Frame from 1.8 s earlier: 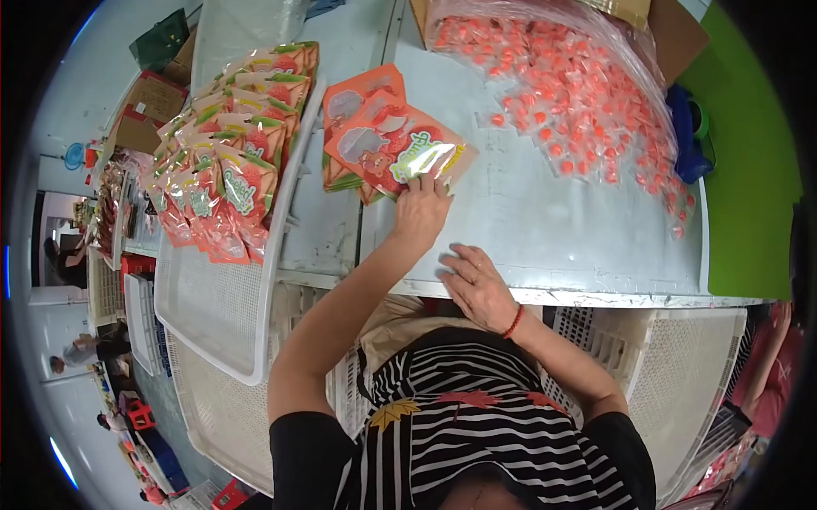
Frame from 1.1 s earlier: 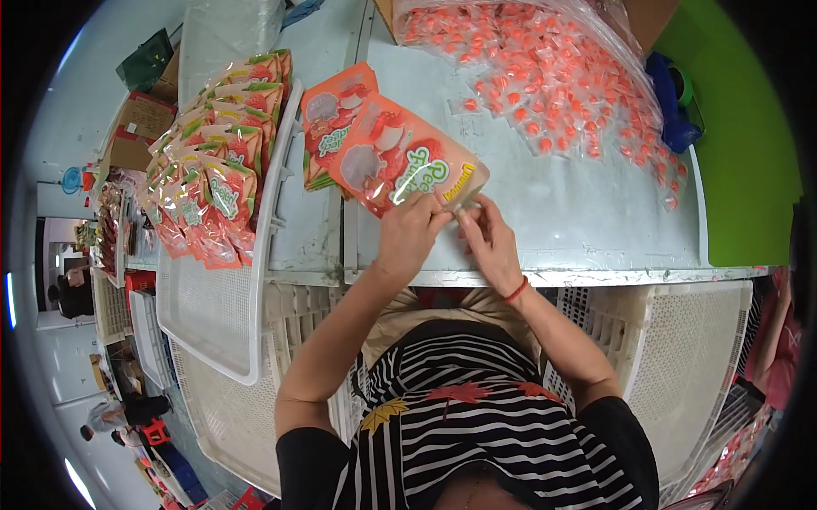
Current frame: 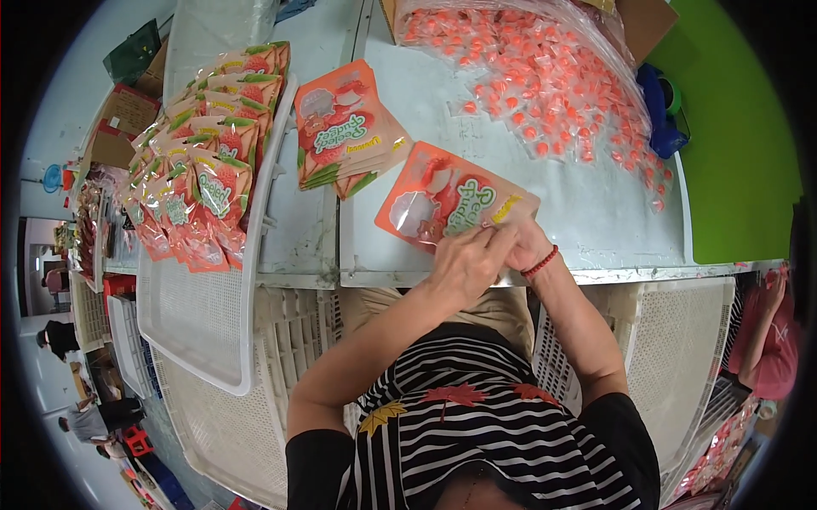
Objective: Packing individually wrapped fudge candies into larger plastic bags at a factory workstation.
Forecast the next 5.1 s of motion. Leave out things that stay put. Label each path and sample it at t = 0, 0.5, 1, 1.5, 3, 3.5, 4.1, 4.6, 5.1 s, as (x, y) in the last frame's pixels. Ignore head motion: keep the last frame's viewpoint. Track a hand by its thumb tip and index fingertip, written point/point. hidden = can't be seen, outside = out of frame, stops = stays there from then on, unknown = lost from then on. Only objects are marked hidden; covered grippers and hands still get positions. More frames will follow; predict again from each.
orange fudge pouch: (454, 201) (423, 234) (406, 211) (355, 244) (319, 241) (338, 232) (334, 229) stops
bunch of wrapped candies: hidden hidden hidden (486, 126) (424, 189) (419, 195) stops
left hand: (505, 252)/(507, 213) (478, 296)/(481, 195) (440, 229)/(435, 177) (387, 261)/(346, 208) (335, 251)/(291, 208) (355, 247)/(314, 200) (352, 245)/(310, 200) stops
right hand: (502, 196)/(476, 192) (455, 233)/(435, 230) (467, 187)/(457, 192) (459, 139)/(463, 115) (401, 199)/(412, 165) (520, 178)/(523, 158) (587, 136)/(572, 128) (617, 153)/(592, 140) (574, 178)/(582, 158)

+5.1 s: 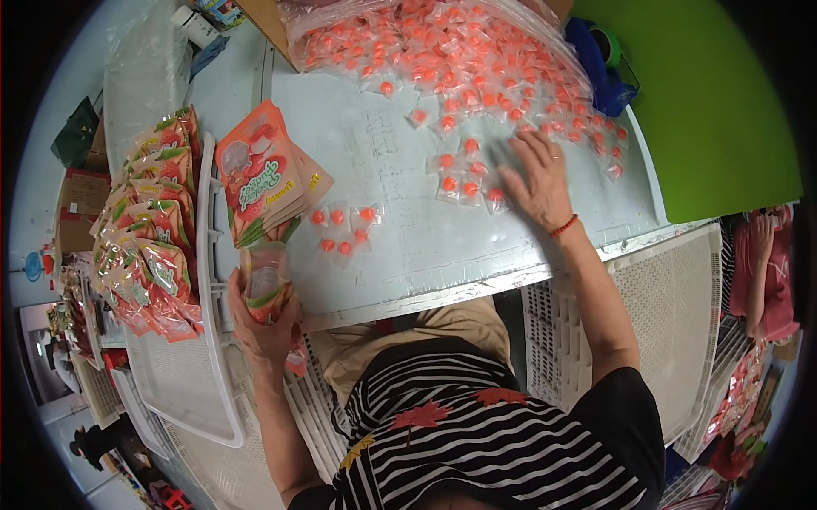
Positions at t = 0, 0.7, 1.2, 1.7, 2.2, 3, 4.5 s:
orange fudge pouch: (267, 288) (263, 284) (264, 285) (265, 287) (264, 289) (302, 257) (199, 292)
bunch of wrapped candies: (467, 173) (360, 216) (360, 222) (360, 222) (360, 222) (360, 222) (373, 221)
bunch of wrapped candies: hidden hidden (432, 146) (440, 143) (437, 142) (394, 166) hidden
right hand: (510, 166)/(515, 141) (343, 221)/(341, 191) (405, 161)/(408, 137) (488, 125)/(481, 113) (478, 116)/(475, 101) (381, 176)/(385, 166) (323, 281)/(312, 241)

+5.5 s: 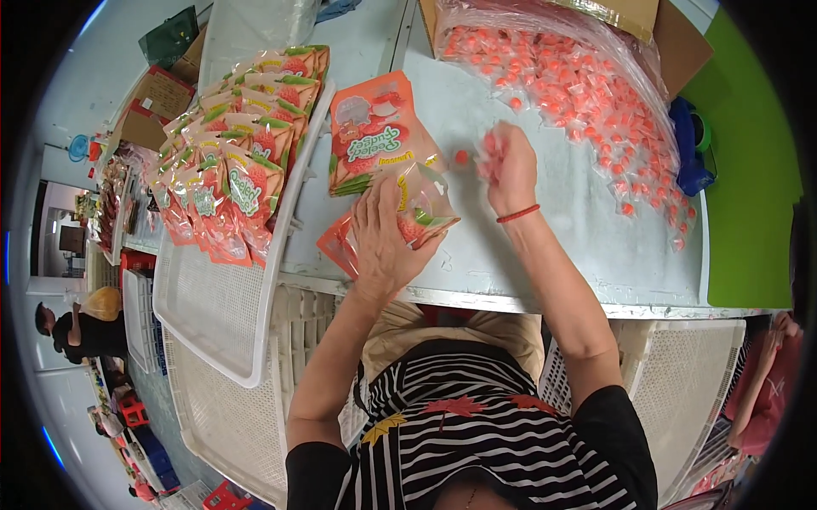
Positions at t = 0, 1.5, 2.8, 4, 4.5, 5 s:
orange fudge pouch: (398, 217) (317, 258) (385, 216) (364, 231) (384, 217) (401, 193)
bunch of wrapped candies: (492, 158) (314, 270) (393, 222) (365, 241) (387, 218) (414, 193)
left hand: (439, 231)/(391, 175) (353, 276)/(273, 245) (430, 241)/(352, 183) (402, 248)/(322, 208) (456, 234)/(386, 179) (453, 212)/(368, 165)
right hand: (500, 124)/(493, 136) (466, 206)/(469, 179) (412, 170)/(395, 178) (424, 207)/(429, 202) (379, 192)/(393, 179) (422, 230)/(427, 202)

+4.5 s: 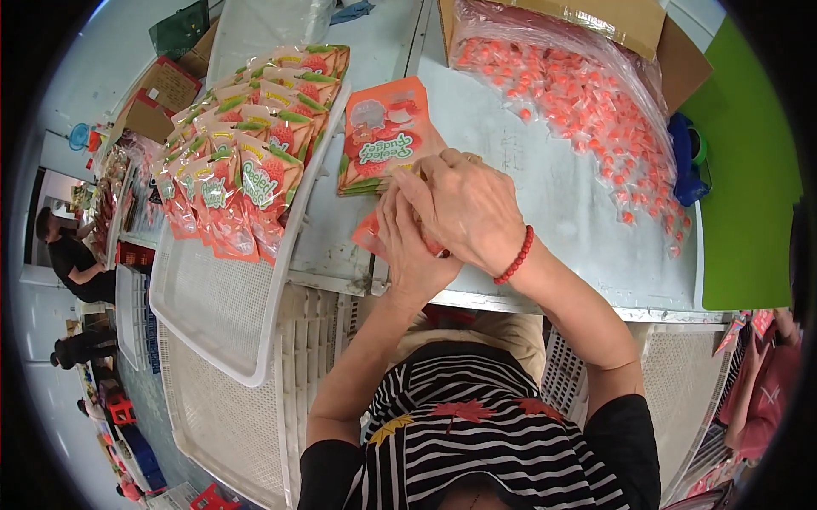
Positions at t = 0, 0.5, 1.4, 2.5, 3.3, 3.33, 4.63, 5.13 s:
orange fudge pouch: (402, 217) (423, 193) (486, 268) (474, 256) (491, 268) (491, 267) (144, 255) (201, 208)
bunch of wrapped candies: (410, 217) (438, 193) hidden hidden hidden hidden hidden hidden
left hand: (470, 236)/(407, 179) (469, 214)/(394, 163) (479, 251)/(487, 235) (463, 240)/(460, 235) (481, 247)/(484, 234) (479, 246)/(482, 232) (206, 248)/(160, 244) (224, 197)/(194, 206)
right hand: (406, 190)/(418, 179) (446, 228)/(452, 202) (510, 242)/(510, 219) (521, 273)/(534, 257) (507, 263)/(524, 253) (508, 262)/(525, 253) (172, 277)/(178, 261) (430, 281)/(426, 277)

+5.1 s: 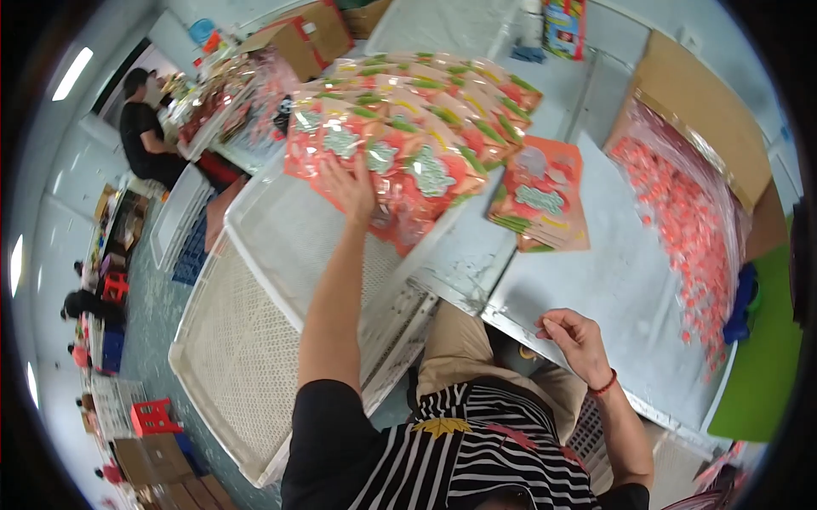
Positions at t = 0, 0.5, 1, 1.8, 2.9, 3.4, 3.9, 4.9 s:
orange fudge pouch: (541, 189) (541, 189) (555, 194) (595, 253) (586, 320) (570, 316) (557, 304) (528, 285)
bunch of wrapped candies: hidden hidden hidden hidden hidden (690, 317) (667, 312) (640, 319)
left hand: (357, 161)/(321, 153) (487, 193)/(488, 165) (536, 225)/(536, 220) (590, 294)/(594, 280) (577, 383)/(634, 331) (585, 341)/(615, 318) (554, 318)/(568, 274) (527, 297)/(526, 248)
right hand: (541, 324)/(535, 320) (551, 330)/(543, 329) (548, 328)/(542, 325) (606, 303)/(613, 296) (610, 319)/(605, 297) (604, 327)/(604, 312) (652, 303)/(666, 294) (672, 305)/(674, 297)

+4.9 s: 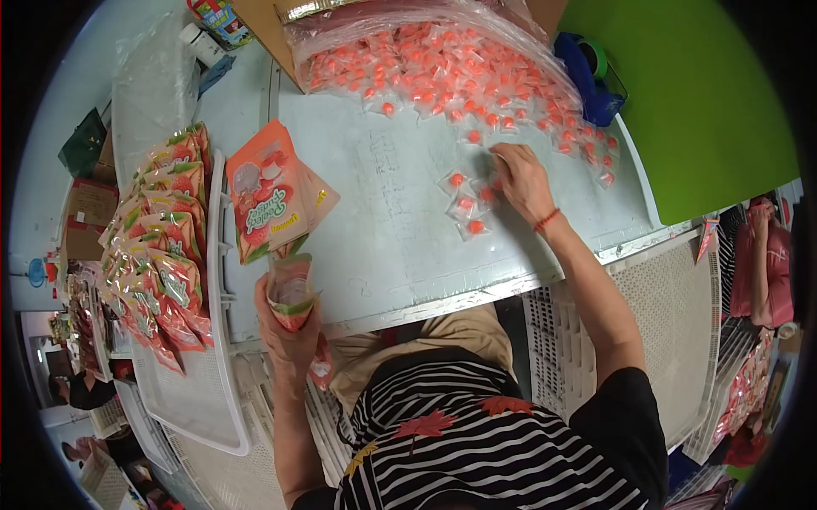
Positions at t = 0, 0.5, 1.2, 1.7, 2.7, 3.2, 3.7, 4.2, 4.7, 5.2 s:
orange fudge pouch: (292, 300) (287, 294) (277, 291) (267, 304) (270, 302) (268, 306) (273, 299) (268, 301) (274, 295) (279, 300)
bunch of wrapped candies: (472, 200) (477, 193) (365, 237) (346, 231) stops
bunch of wrapped candies: hidden hidden hidden (439, 94) (433, 158) (433, 158) (406, 176) (379, 244) stops
bunch of wrapped candies: hidden hidden hidden hidden hidden hidden hidden (484, 113) (468, 155) (452, 170)
left hand: (314, 300)/(265, 272) (308, 299)/(257, 270) (301, 295)/(251, 266) (292, 309)/(239, 282) (294, 306)/(242, 281) (294, 309)/(240, 283) (298, 302)/(245, 276) (295, 305)/(243, 278) (301, 299)/(251, 270) (304, 304)/(252, 277)
right hand: (497, 156)/(494, 146) (539, 144)/(521, 141) (341, 262)/(336, 236) (416, 124)/(418, 99) (516, 163)/(510, 148) (477, 137)/(467, 125) (387, 208)/(381, 179) (458, 130)/(461, 111) (528, 113)/(513, 109) (444, 147)/(436, 141)

